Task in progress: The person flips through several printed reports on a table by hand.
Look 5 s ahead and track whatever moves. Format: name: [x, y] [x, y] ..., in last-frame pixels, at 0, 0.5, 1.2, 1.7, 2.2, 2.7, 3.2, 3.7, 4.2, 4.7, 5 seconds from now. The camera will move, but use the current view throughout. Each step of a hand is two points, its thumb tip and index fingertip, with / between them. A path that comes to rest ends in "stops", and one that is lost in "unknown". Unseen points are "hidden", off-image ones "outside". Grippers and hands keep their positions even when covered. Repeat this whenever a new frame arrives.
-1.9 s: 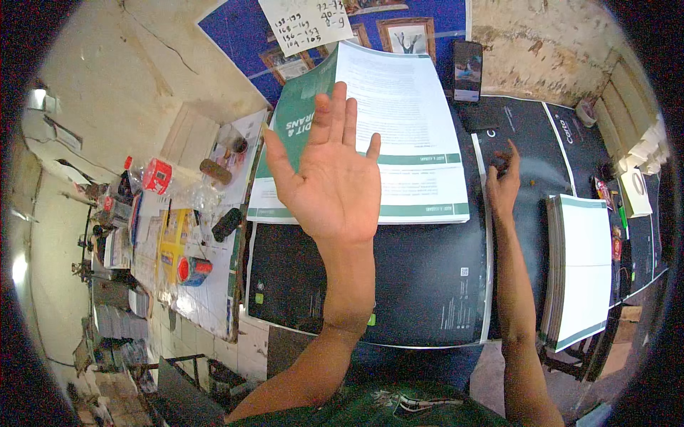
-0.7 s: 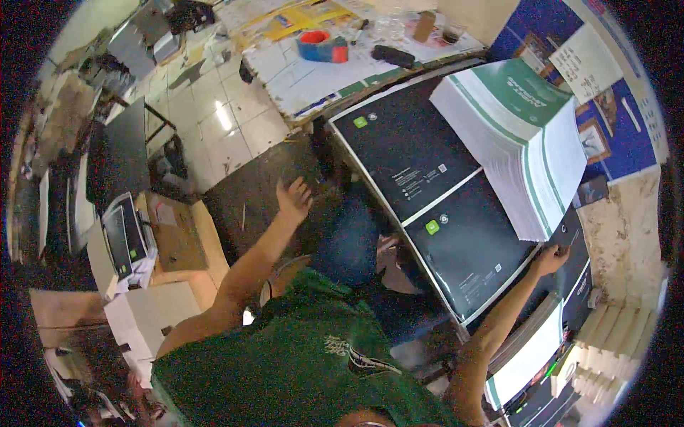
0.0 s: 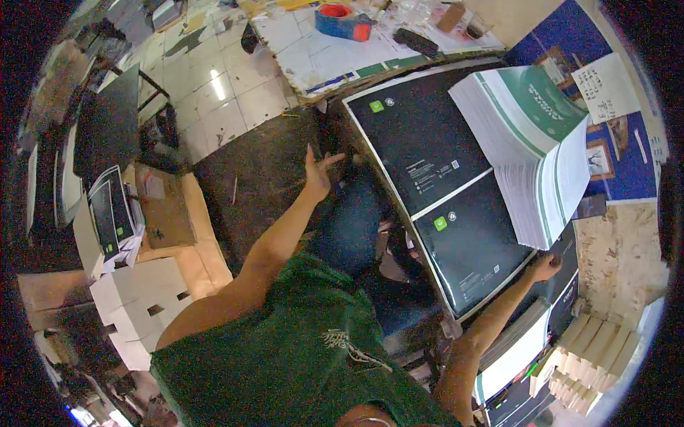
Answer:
left hand: [310, 147]/[341, 152] [330, 151]/[349, 165] [410, 262]/[413, 252] [479, 403]/[488, 398] outside [462, 225]/[459, 233] [466, 243]/[460, 241] [465, 247]/[461, 243] [453, 280]/[448, 277] [361, 348]/[361, 362] [345, 353]/[351, 365]
right hand: [552, 254]/[560, 257] [552, 260]/[559, 264] [551, 259]/[558, 259] [551, 257]/[559, 256] [547, 256]/[555, 255] [574, 279]/[574, 276] [510, 355]/[520, 365] [512, 337]/[512, 348] [511, 339]/[515, 345] stops

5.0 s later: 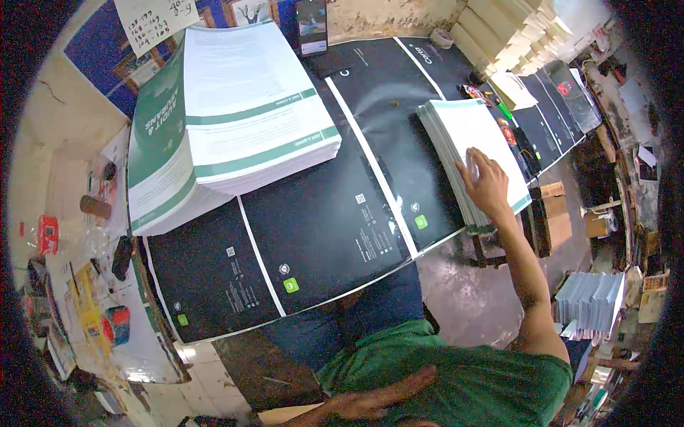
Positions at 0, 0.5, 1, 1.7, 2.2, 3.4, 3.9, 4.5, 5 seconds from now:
bundle of folded white sheets with green borders: [478, 155] [478, 155] [478, 155] [478, 155] [478, 155] [478, 155] [486, 162] [444, 204] [381, 271]
left hand: [398, 412]/[422, 391] [412, 386]/[424, 361] [425, 379]/[436, 363] [401, 386]/[411, 366] [364, 401]/[372, 380] [325, 228]/[318, 210] [326, 234]/[324, 217] [427, 202]/[430, 198] [347, 259]/[343, 255]
right hand: [462, 165]/[471, 152] [462, 166]/[472, 153] [463, 166]/[472, 154] [464, 166]/[472, 153] [457, 172]/[482, 145] [449, 168]/[477, 147] [458, 166]/[473, 155] [453, 209]/[460, 174] [435, 262]/[422, 264]

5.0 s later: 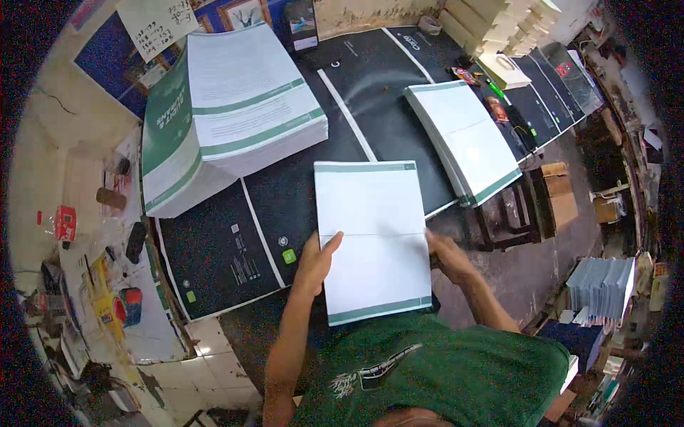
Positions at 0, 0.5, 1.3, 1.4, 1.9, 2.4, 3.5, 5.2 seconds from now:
bundle of folded white sheets with green borders: [373, 240] [416, 168] [393, 166] [395, 169] [380, 192] [361, 182] [359, 183] [315, 207]
left hand: [341, 231]/[339, 229] [369, 191]/[348, 181] [386, 214]/[351, 144] [389, 215]/[359, 151] [390, 198]/[373, 163] [356, 192]/[355, 173] [346, 203]/[344, 178] [320, 227]/[303, 204]
right hand: [427, 233]/[417, 238] [438, 204]/[441, 198] [415, 170]/[402, 169] [416, 171]/[400, 169] [415, 175]/[389, 179] [390, 170]/[400, 162] [427, 135]/[434, 137] [274, 165]/[283, 159]

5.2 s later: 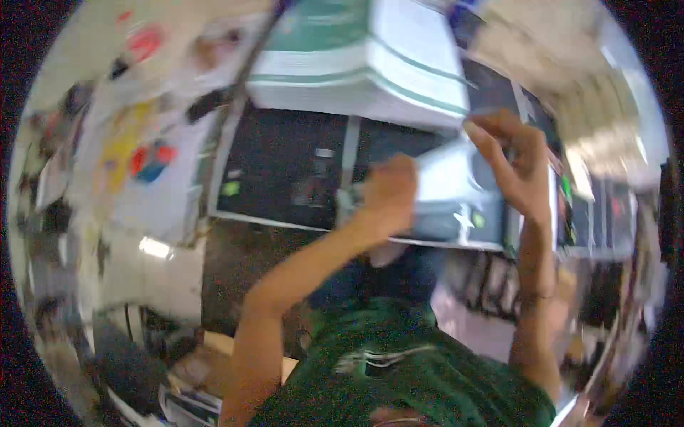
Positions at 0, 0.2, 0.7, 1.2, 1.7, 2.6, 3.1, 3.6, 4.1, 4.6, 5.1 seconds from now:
bundle of folded white sheets with green borders: [422, 181] [440, 186] [430, 202] [461, 183] [504, 211] [553, 211] stops
left hand: [415, 201]/[416, 172] [414, 211]/[421, 161] [426, 199]/[403, 152] [454, 168]/[446, 145] [571, 172]/[582, 161] [398, 185]/[395, 173] stops
right hand: [471, 129]/[471, 131] [507, 243]/[477, 242] [462, 228]/[447, 227] [479, 237]/[471, 235] [515, 275]/[517, 266] [544, 269]/[541, 281] [564, 221]/[561, 225] [515, 222]/[533, 228] [527, 226]/[536, 232] [530, 224]/[533, 210] [529, 228]/[532, 215]

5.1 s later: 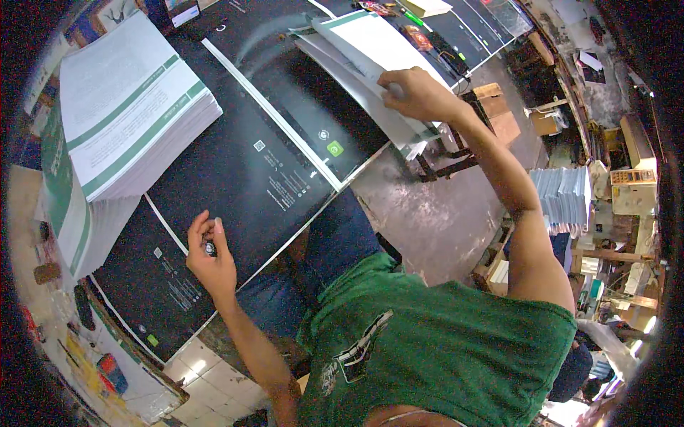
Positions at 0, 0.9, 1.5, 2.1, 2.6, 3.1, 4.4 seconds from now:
folded white printed sheet with green borders: [369, 79] [363, 102] [344, 113] [365, 113] [378, 109] hidden [115, 108]
left hand: [218, 224]/[206, 213] [366, 93]/[360, 107] [334, 106]/[342, 114] [305, 133]/[293, 132] [301, 147]/[304, 152] unknown
right hand: [384, 100]/[375, 83] [377, 101]/[380, 108] [372, 112]/[363, 102] [397, 89]/[387, 37] [461, 72]/[458, 50] unknown

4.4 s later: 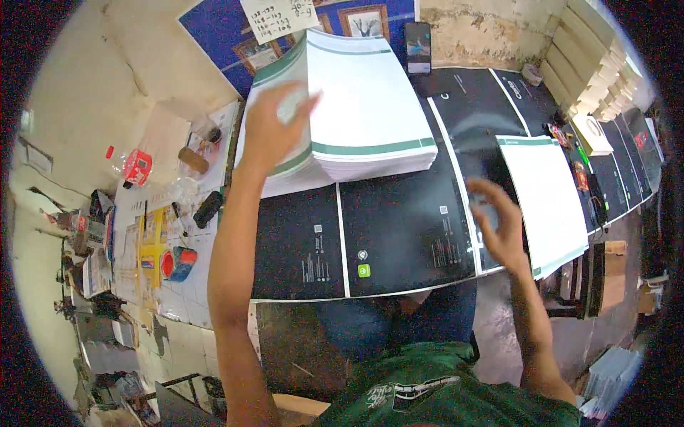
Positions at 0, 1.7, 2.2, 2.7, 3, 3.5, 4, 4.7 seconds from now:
right hand: [472, 209]/[472, 181] [524, 226]/[541, 202] [543, 219]/[543, 191] [542, 216]/[548, 215] [540, 218]/[548, 220] [541, 206]/[554, 219] [527, 232]/[539, 211] [537, 224]/[540, 213]

